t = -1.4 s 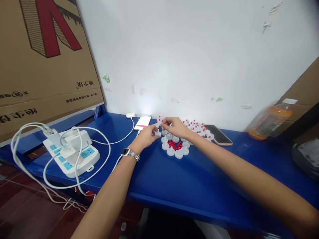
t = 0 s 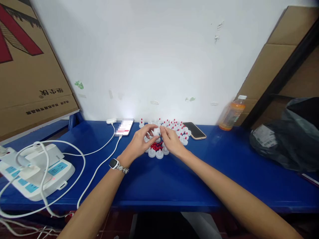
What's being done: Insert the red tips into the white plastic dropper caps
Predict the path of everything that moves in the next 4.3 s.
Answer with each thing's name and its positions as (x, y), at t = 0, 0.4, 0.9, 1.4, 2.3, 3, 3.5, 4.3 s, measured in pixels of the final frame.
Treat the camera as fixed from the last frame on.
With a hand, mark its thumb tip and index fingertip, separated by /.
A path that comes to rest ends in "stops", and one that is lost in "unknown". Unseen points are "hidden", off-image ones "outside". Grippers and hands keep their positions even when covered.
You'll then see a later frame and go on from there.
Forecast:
white plastic dropper cap: (157, 131) (144, 127) (145, 131) (140, 126) hidden hidden hidden hidden
white plastic dropper cap: hidden hidden hidden (140, 136) (153, 131) (146, 130) (140, 126) (141, 123)
left hand: (159, 137)/(158, 128) (143, 123)/(146, 132) (147, 134)/(146, 130) (141, 137)/(141, 134) (155, 136)/(155, 127) (149, 131)/(146, 128) (142, 129)/(141, 123) (137, 136)/(141, 130)
right hand: (160, 127)/(161, 136) (167, 122)/(169, 133) (148, 128)/(148, 126) (142, 127)/(141, 129) (157, 125)/(161, 134) (160, 136)/(164, 141) (143, 124)/(143, 124) (141, 121)/(143, 120)

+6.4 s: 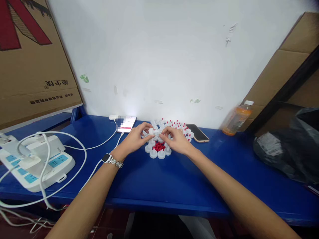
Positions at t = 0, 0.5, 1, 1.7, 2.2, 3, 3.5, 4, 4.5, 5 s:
white plastic dropper cap: (152, 131) (148, 120) hidden hidden hidden hidden hidden hidden hidden hidden
white plastic dropper cap: hidden hidden hidden (150, 127) (166, 129) (164, 130) (156, 131) (150, 131) (165, 132) (176, 139)
left hand: (155, 135)/(154, 129) (150, 123)/(149, 118) (141, 127)/(147, 124) (153, 127)/(156, 125) (168, 134)/(168, 125) (166, 133)/(170, 126) (149, 119)/(151, 122) (155, 132)/(154, 131) (167, 137)/(166, 130) (172, 131)/(170, 134)
right hand: (159, 136)/(161, 137) (151, 118)/(151, 118) (149, 117)/(148, 120) (168, 123)/(168, 123) (171, 125)/(172, 127) (169, 122)/(170, 135) (170, 127)/(175, 137) (161, 140)/(155, 141) (170, 129)/(168, 130) (177, 138)/(177, 140)

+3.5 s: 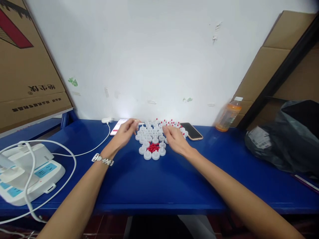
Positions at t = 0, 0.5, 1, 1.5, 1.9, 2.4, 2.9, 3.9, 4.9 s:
white plastic dropper cap: (149, 132) (143, 133) (158, 133) (169, 140) hidden hidden hidden hidden hidden
white plastic dropper cap: hidden hidden hidden hidden hidden (159, 131) (159, 129) (172, 127) hidden
left hand: (140, 121)/(143, 124) (148, 134)/(148, 133) (160, 138)/(159, 130) (165, 132)/(163, 134) (169, 130)/(168, 133) (162, 134)/(161, 129) (160, 130)/(160, 131) (163, 126)/(165, 125) (170, 138)/(169, 129)
right hand: (162, 128)/(167, 138) (155, 141)/(149, 143) (162, 130)/(161, 131) (170, 138)/(170, 140) (172, 133)/(173, 133) (162, 126)/(164, 131) (165, 123)/(169, 135) (174, 124)/(173, 125) (174, 128)/(178, 133)

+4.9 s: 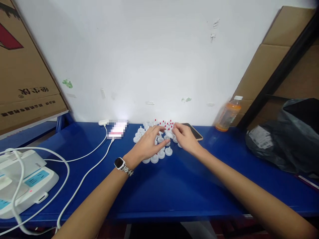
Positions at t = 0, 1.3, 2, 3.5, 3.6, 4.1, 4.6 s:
white plastic dropper cap: (169, 133) (154, 136) (175, 143) hidden hidden hidden hidden
white plastic dropper cap: hidden hidden hidden (150, 131) (151, 132) (182, 145) (182, 152)
left hand: (169, 141)/(167, 131) (157, 141)/(156, 134) (173, 133)/(175, 134) (152, 132)/(151, 129) (155, 136)/(153, 131) (172, 138)/(171, 136) (177, 132)/(176, 134)
right hand: (173, 130)/(177, 135) (159, 137)/(158, 136) (176, 138)/(175, 138) (155, 137)/(161, 144) (158, 135)/(158, 142) (183, 143)/(184, 145) (178, 136)/(180, 135)

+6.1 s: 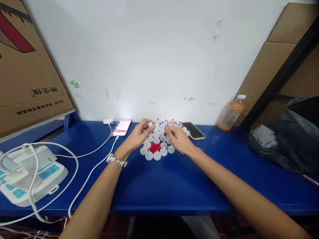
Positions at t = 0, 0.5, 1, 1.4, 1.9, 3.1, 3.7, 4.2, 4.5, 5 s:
white plastic dropper cap: (151, 125) (171, 133) (180, 138) (184, 134) hidden hidden hidden hidden hidden hidden
white plastic dropper cap: hidden hidden hidden (171, 135) (160, 130) (149, 127) (167, 128) (169, 132) hidden hidden
white plastic dropper cap: hidden hidden hidden hidden hidden hidden hidden hidden (158, 130) (167, 125)
left hand: (156, 126)/(155, 127) (174, 138)/(171, 132) (179, 133)/(179, 133) (177, 135)/(176, 134) (162, 135)/(162, 128) (151, 123)/(149, 136) (169, 132)/(166, 127) (162, 129)/(163, 128) (163, 128)/(164, 129) (165, 131)/(164, 123)
right hand: (164, 128)/(171, 137) (175, 128)/(175, 131) (180, 134)/(179, 135) (186, 133)/(186, 134) (162, 126)/(166, 132) (161, 128)/(166, 137) (170, 124)/(169, 127) (171, 131)/(170, 134) (171, 124)/(169, 123) (171, 122)/(172, 124)

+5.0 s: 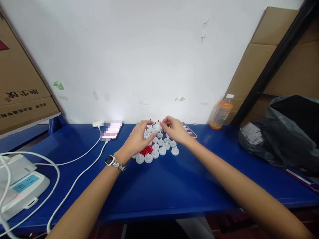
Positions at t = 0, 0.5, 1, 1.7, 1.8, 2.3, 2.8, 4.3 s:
white plastic dropper cap: (158, 127) (149, 133) (142, 133) (164, 128) (163, 129) hidden hidden hidden
white plastic dropper cap: hidden hidden hidden hidden hidden hidden (155, 133) (144, 136)
left hand: (156, 134)/(155, 125) (153, 136)/(154, 133) (146, 136)/(146, 132) (151, 141)/(155, 142) (150, 141)/(155, 143) (151, 139)/(155, 142) (158, 132)/(162, 131) (147, 140)/(146, 135)
right hand: (161, 124)/(162, 126) (152, 127)/(156, 138) (150, 139)/(152, 143) (166, 125)/(164, 127) (165, 127)/(163, 128) (164, 129)/(163, 130) (169, 128)/(169, 129) (149, 143)/(153, 144)

